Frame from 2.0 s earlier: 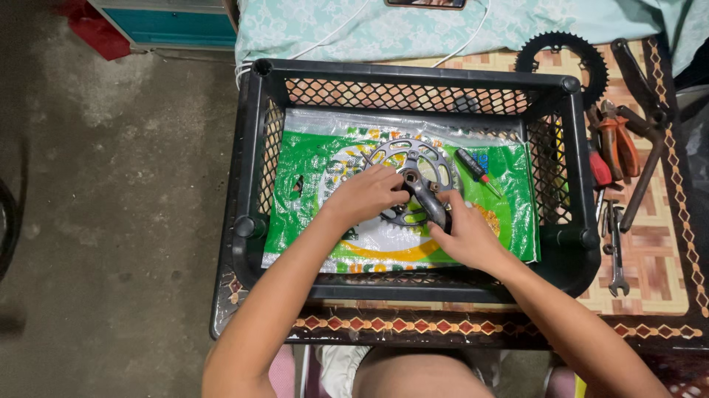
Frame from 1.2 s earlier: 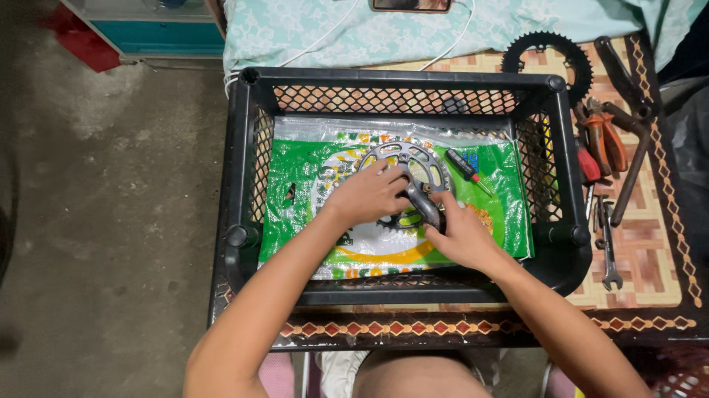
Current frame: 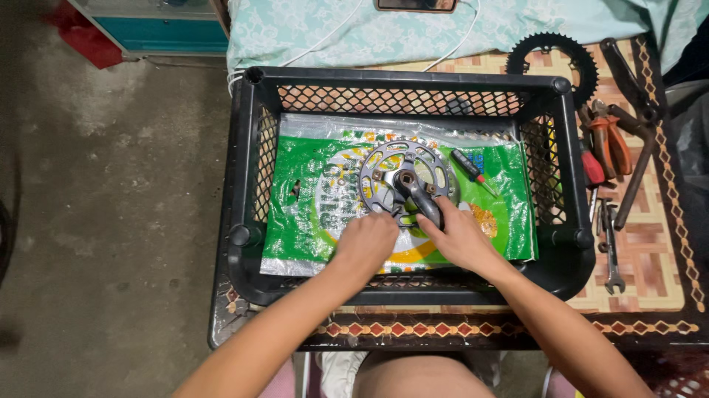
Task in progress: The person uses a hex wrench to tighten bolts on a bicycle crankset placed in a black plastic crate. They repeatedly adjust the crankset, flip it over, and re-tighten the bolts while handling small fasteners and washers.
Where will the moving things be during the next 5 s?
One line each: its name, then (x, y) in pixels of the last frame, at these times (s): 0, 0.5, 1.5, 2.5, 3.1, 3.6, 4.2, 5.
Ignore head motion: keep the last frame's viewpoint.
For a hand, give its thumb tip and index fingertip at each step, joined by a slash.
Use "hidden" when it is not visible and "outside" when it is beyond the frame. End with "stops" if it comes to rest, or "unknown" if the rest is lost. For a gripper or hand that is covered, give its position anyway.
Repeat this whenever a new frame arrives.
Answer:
bicycle crankset with chainring: (407, 184) (407, 180) (431, 173) (428, 173) (432, 172) (431, 172) (422, 172) (418, 174)
long L-shaped hex wrench: hidden hidden (453, 236) hidden (448, 235) (448, 230) (471, 200) (462, 193)
short dark hex wrench: hidden hidden (412, 167) (403, 170) hidden hidden (419, 185) (414, 187)
left hand: (383, 227)/(380, 229) (358, 189)/(370, 229) (433, 207)/(430, 200) (430, 202)/(429, 204) (432, 203)/(437, 169) (434, 201)/(439, 184) (428, 203)/(429, 189) (424, 203)/(426, 194)
right hand: (421, 219)/(435, 208) (437, 217)/(437, 217) (436, 214)/(426, 211) (420, 231)/(417, 199) (436, 246)/(428, 216) (439, 246)/(454, 202) (498, 218)/(487, 218) (490, 193)/(476, 209)

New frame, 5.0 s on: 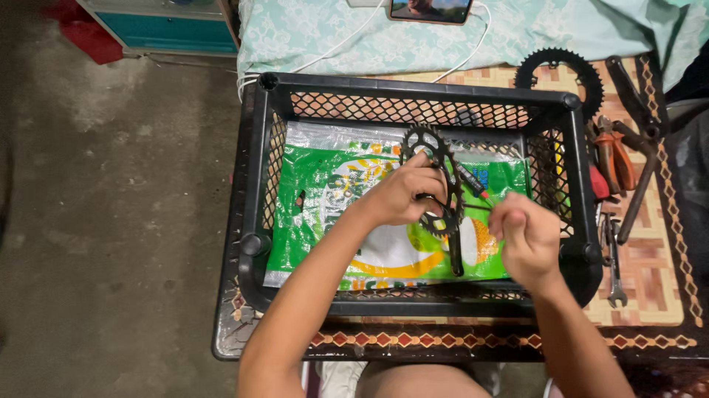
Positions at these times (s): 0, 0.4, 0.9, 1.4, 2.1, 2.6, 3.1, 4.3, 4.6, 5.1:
long L-shaped hex wrench: (481, 207) (481, 217) (477, 224) (460, 231) (468, 220) (473, 212) (478, 195) (477, 190) (479, 189) (478, 181)
short dark hex wrench: (429, 198) (427, 197) (423, 195) (422, 197) (421, 195) (416, 198) (409, 196) (412, 194) stops
left hand: (438, 214)/(441, 206) (436, 213)/(440, 204) (436, 210)/(440, 201) (436, 212)/(441, 201) (435, 213)/(443, 200) (435, 216)/(435, 207) (429, 209)/(428, 212) (431, 202)/(429, 205) stops
right hand: (511, 209)/(493, 223) (500, 229)/(490, 231) (497, 249)/(487, 251) (459, 254)/(471, 238) (455, 207)/(454, 204) (480, 193)/(479, 193) (515, 178)/(511, 183) (510, 177)/(509, 175) (526, 167)/(505, 173) (518, 175)/(502, 167)

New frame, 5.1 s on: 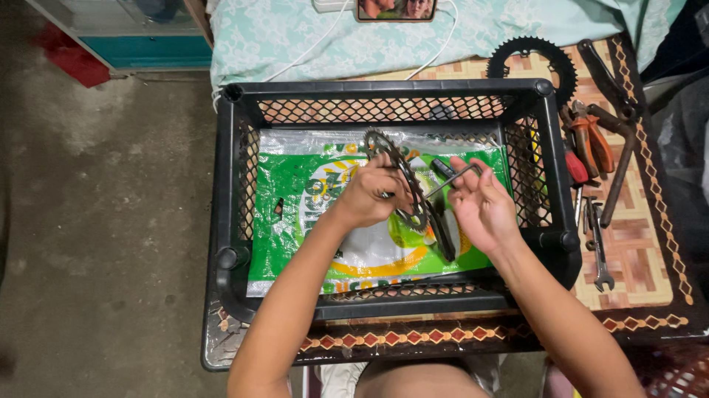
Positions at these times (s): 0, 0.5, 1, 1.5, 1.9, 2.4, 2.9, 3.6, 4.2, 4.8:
long L-shaped hex wrench: (453, 179) (455, 183) (454, 189) (450, 192) (450, 186) (456, 184) (444, 177) (447, 174) (438, 177) (441, 172)
left hand: (407, 203)/(403, 205) (404, 203)/(405, 206) (404, 203)/(402, 209) (403, 205)/(403, 214) (403, 206)/(402, 212) (392, 202)/(398, 207) (395, 202)/(396, 210) (393, 202)/(400, 208) (400, 197)/(402, 204) (394, 196)/(401, 207)
right hand: (491, 171)/(475, 164) (497, 166)/(473, 173) (483, 167)/(465, 147) (487, 168)/(465, 163) (484, 159)/(469, 153) (491, 143)/(468, 175) (480, 157)/(455, 149) (475, 151)/(469, 150) (458, 149)/(454, 150) (463, 154)/(449, 142)

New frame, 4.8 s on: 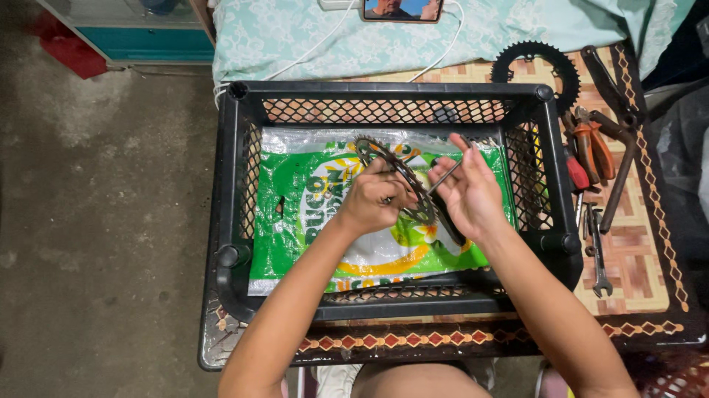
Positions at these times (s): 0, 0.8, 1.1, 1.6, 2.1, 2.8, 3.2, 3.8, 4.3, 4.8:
left hand: (400, 196)/(407, 207) (402, 198)/(408, 207) (406, 197)/(409, 204) (403, 199)/(409, 207) (402, 201)/(406, 210) (409, 205)/(405, 209) (413, 215)/(412, 206) (406, 203)/(411, 209) stops
right hand: (471, 156)/(456, 143) (453, 170)/(442, 158) (443, 179)/(437, 169) (443, 179)/(437, 157) (447, 178)/(445, 180) (449, 183)/(438, 170) (444, 180)/(439, 186) (444, 181)/(440, 182) (469, 167)/(446, 168) (499, 161)/(473, 166)

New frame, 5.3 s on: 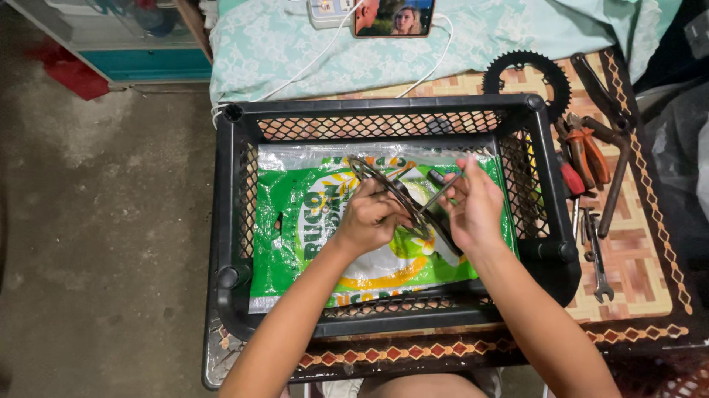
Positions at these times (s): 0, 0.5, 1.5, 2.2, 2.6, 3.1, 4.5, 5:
left hand: (400, 213)/(409, 218) (395, 211)/(409, 220) (405, 218)/(408, 221) (402, 215)/(405, 221) (397, 215)/(395, 228) stops
right hand: (474, 161)/(460, 165) (465, 158)/(451, 151) (465, 165)/(452, 156) (477, 151)/(459, 168) (476, 156)/(453, 160) (475, 157)/(454, 165) (467, 162)/(453, 165) (472, 157)/(463, 155)

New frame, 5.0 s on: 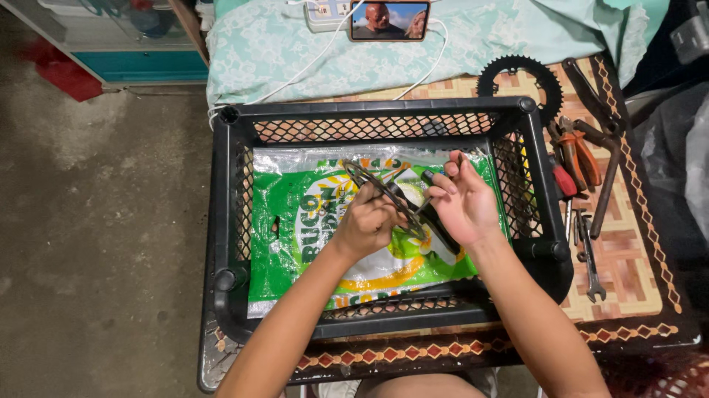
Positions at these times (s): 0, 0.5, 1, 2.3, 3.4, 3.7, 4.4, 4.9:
right hand: (467, 157)/(458, 154) (469, 152)/(471, 174) (463, 156)/(448, 178) (463, 163)/(454, 161) (475, 153)/(468, 170) (475, 168)/(448, 161) (462, 156)/(443, 154) (474, 159)/(451, 153)

